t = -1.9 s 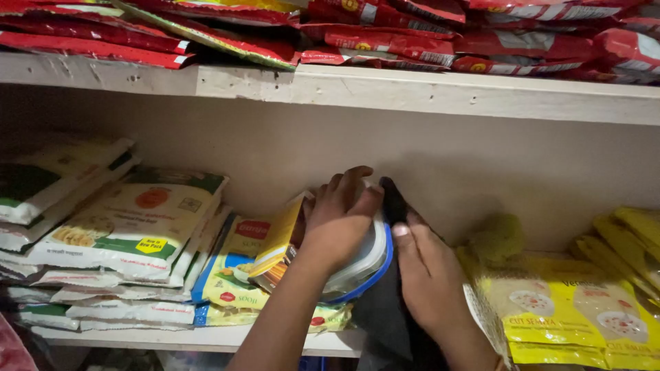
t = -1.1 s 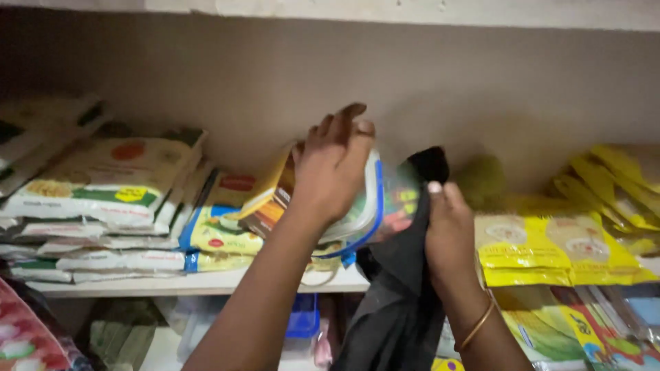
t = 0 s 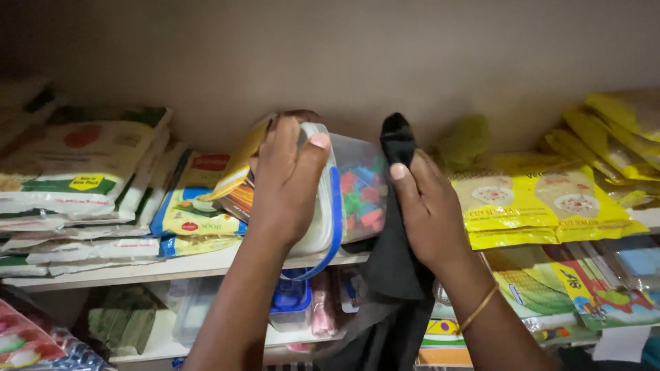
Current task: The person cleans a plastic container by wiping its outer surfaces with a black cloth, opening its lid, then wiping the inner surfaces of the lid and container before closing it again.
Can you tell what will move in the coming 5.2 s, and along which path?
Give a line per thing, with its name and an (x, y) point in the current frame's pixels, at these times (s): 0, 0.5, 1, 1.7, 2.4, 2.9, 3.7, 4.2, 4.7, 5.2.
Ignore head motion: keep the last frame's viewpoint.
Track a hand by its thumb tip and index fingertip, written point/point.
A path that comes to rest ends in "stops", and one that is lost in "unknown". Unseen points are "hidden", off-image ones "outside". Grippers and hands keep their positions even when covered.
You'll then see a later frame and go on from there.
clear plastic container with blue handle: (343, 194) (333, 194) (323, 202) (321, 203) (328, 200) (336, 201) (329, 201) (316, 208) (314, 206) (332, 194)
black cloth: (394, 263) (354, 250) (342, 207) (335, 190) (347, 236) (386, 259) (352, 246) (339, 256) (333, 258) (352, 247)
left hand: (321, 143)/(312, 129) (324, 155)/(319, 134) (322, 161)/(317, 135) (311, 154)/(312, 133) (318, 162)/(313, 135) (317, 162)/(312, 138) (314, 162)/(310, 140) (317, 175)/(307, 141) (311, 166)/(305, 138) (316, 150)/(312, 134)
right hand: (395, 167)/(390, 148) (367, 199)/(375, 158) (356, 220)/(364, 165) (351, 208)/(354, 162) (354, 209)/(364, 157) (392, 162)/(391, 147) (363, 225)/(373, 172) (338, 190)/(342, 141) (328, 178)/(337, 148) (370, 197)/(383, 155)

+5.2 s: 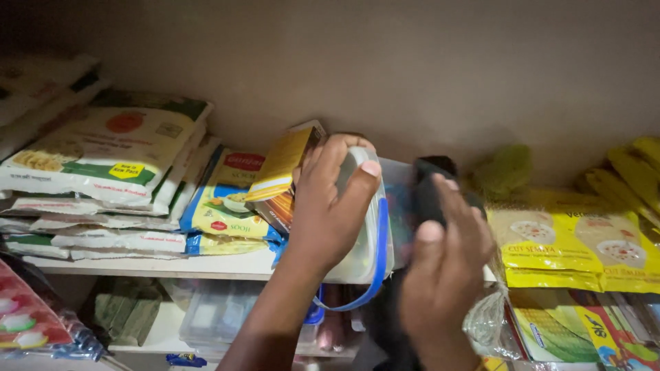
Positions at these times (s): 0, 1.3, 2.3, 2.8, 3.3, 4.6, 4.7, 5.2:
clear plastic container with blue handle: (384, 217) (392, 218) (390, 212) (386, 222) (397, 219) (396, 220) (399, 219) (389, 226)
black cloth: (400, 276) (417, 262) (412, 245) (405, 264) (420, 295) (419, 240) (438, 240) (417, 265)
left hand: (374, 169)/(368, 151) (377, 166)/(356, 168) (379, 168)/(370, 152) (376, 171)/(360, 166) (377, 168)/(354, 172) (376, 176)/(372, 162) (375, 181)/(370, 165) (368, 178)/(366, 163)
right hand: (428, 226)/(442, 182) (389, 274)/(436, 212) (382, 284)/(423, 207) (393, 290)/(409, 216) (421, 275)/(457, 198) (394, 284)/(421, 189) (410, 276)/(443, 184) (405, 285)/(418, 198)

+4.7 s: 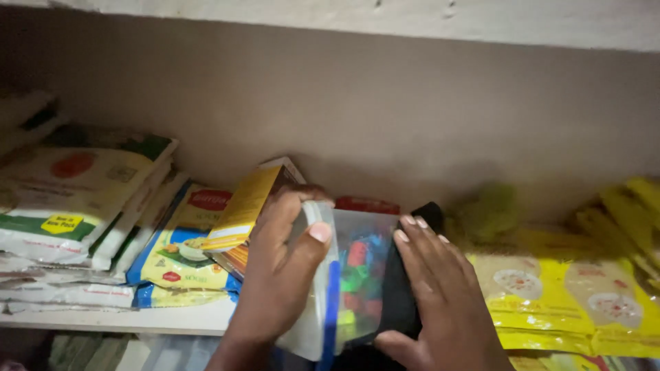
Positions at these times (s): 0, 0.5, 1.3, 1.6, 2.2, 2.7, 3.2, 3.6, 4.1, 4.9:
clear plastic container with blue handle: (351, 273) (343, 279) (337, 280) (329, 285) (333, 286) (336, 279) (331, 283) (339, 282) (333, 288) (332, 275)
black cloth: (400, 294) (371, 327) (357, 362) (351, 370) (377, 368) (377, 360) (360, 358) (389, 356) (359, 359) (376, 361)
left hand: (322, 231)/(323, 209) (319, 226)/(320, 206) (316, 225)/(318, 207) (310, 228)/(315, 205) (316, 232)/(318, 204) (315, 229)/(317, 202) (318, 232)/(317, 207) (317, 231)/(319, 208) (323, 236)/(326, 211) (320, 208)/(319, 188)
right hand: (371, 332)/(405, 231) (359, 348)/(371, 251) (371, 283)/(382, 224) (379, 289)/(382, 227) (413, 274)/(419, 226) (406, 277)/(414, 227) (351, 251)/(355, 204) (389, 238)/(424, 227) (372, 314)/(367, 263) (370, 235)/(377, 205)

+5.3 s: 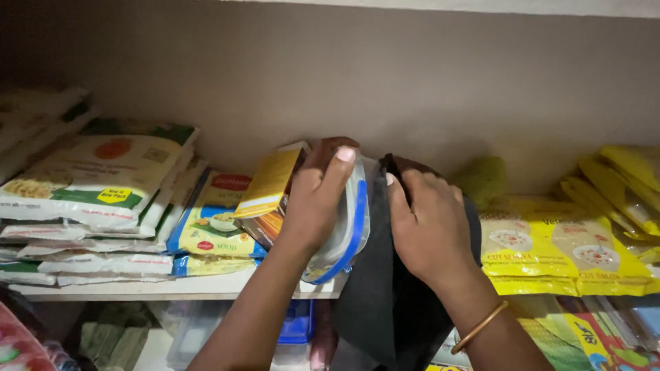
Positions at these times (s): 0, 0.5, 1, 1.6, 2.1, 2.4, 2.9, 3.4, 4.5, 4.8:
clear plastic container with blue handle: (357, 214) (353, 211) (345, 218) (341, 205) (335, 201) (332, 210) (336, 226) (332, 230) stops
black cloth: (392, 286) (386, 280) (379, 289) (384, 316) (385, 336) (393, 349) (390, 345) (380, 350) (383, 338) (387, 311)
left hand: (347, 153)/(352, 144) (352, 171)/(352, 144) (344, 170)/(346, 148) (347, 156)/(350, 141) (348, 148)/(350, 131) (347, 159)/(338, 150) (343, 178)/(330, 145) (335, 179)/(320, 147) (342, 192)/(322, 167) (331, 187)/(315, 168)
right hand: (391, 181)/(400, 184) (401, 201)/(407, 190) (371, 199)/(376, 173) (370, 185)/(375, 169) (370, 182)/(381, 170) (370, 193)/(378, 164) (370, 197)/(379, 174) (362, 219)/(363, 174) (356, 192)/(359, 172) (354, 154)/(363, 160)

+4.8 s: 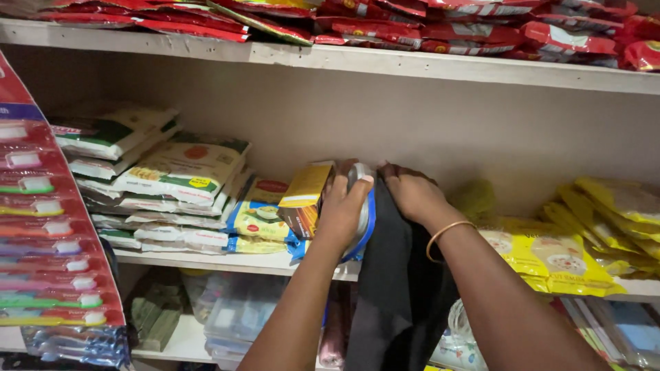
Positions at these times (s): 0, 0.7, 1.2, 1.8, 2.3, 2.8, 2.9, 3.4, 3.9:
black cloth: (402, 283) (394, 293) (394, 293) (404, 291) (401, 297) (405, 293) (402, 291) (396, 295) (404, 293)
right hand: (383, 165)/(388, 173) (410, 201)/(415, 200) (387, 209)/(386, 184) (414, 182)/(414, 184) (389, 203)/(397, 182) (385, 162)/(392, 170) (384, 163)/(392, 170) (388, 211)/(395, 185) (384, 179)/(389, 184)

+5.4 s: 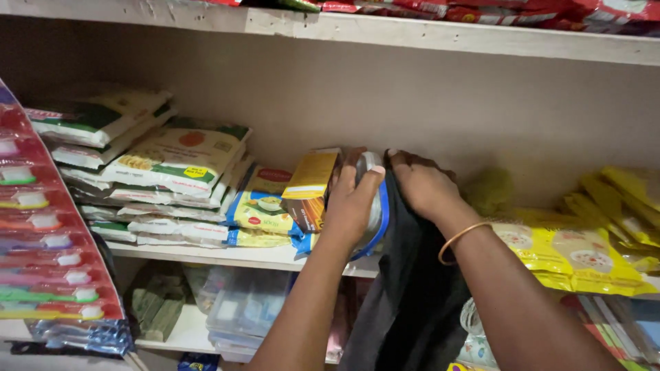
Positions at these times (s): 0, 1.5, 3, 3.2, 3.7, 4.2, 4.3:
left hand: (379, 171)/(361, 147) (378, 171)/(366, 166) (379, 170)/(364, 158) (376, 168)/(361, 145) (376, 168)/(365, 169) (375, 169)/(366, 170) (376, 169)/(366, 162)
right hand: (394, 151)/(399, 154) (387, 145)/(393, 153) (394, 155)/(394, 155) (400, 161)/(403, 166) (395, 202)/(397, 169) (396, 177)/(402, 155) (397, 176)/(403, 155)

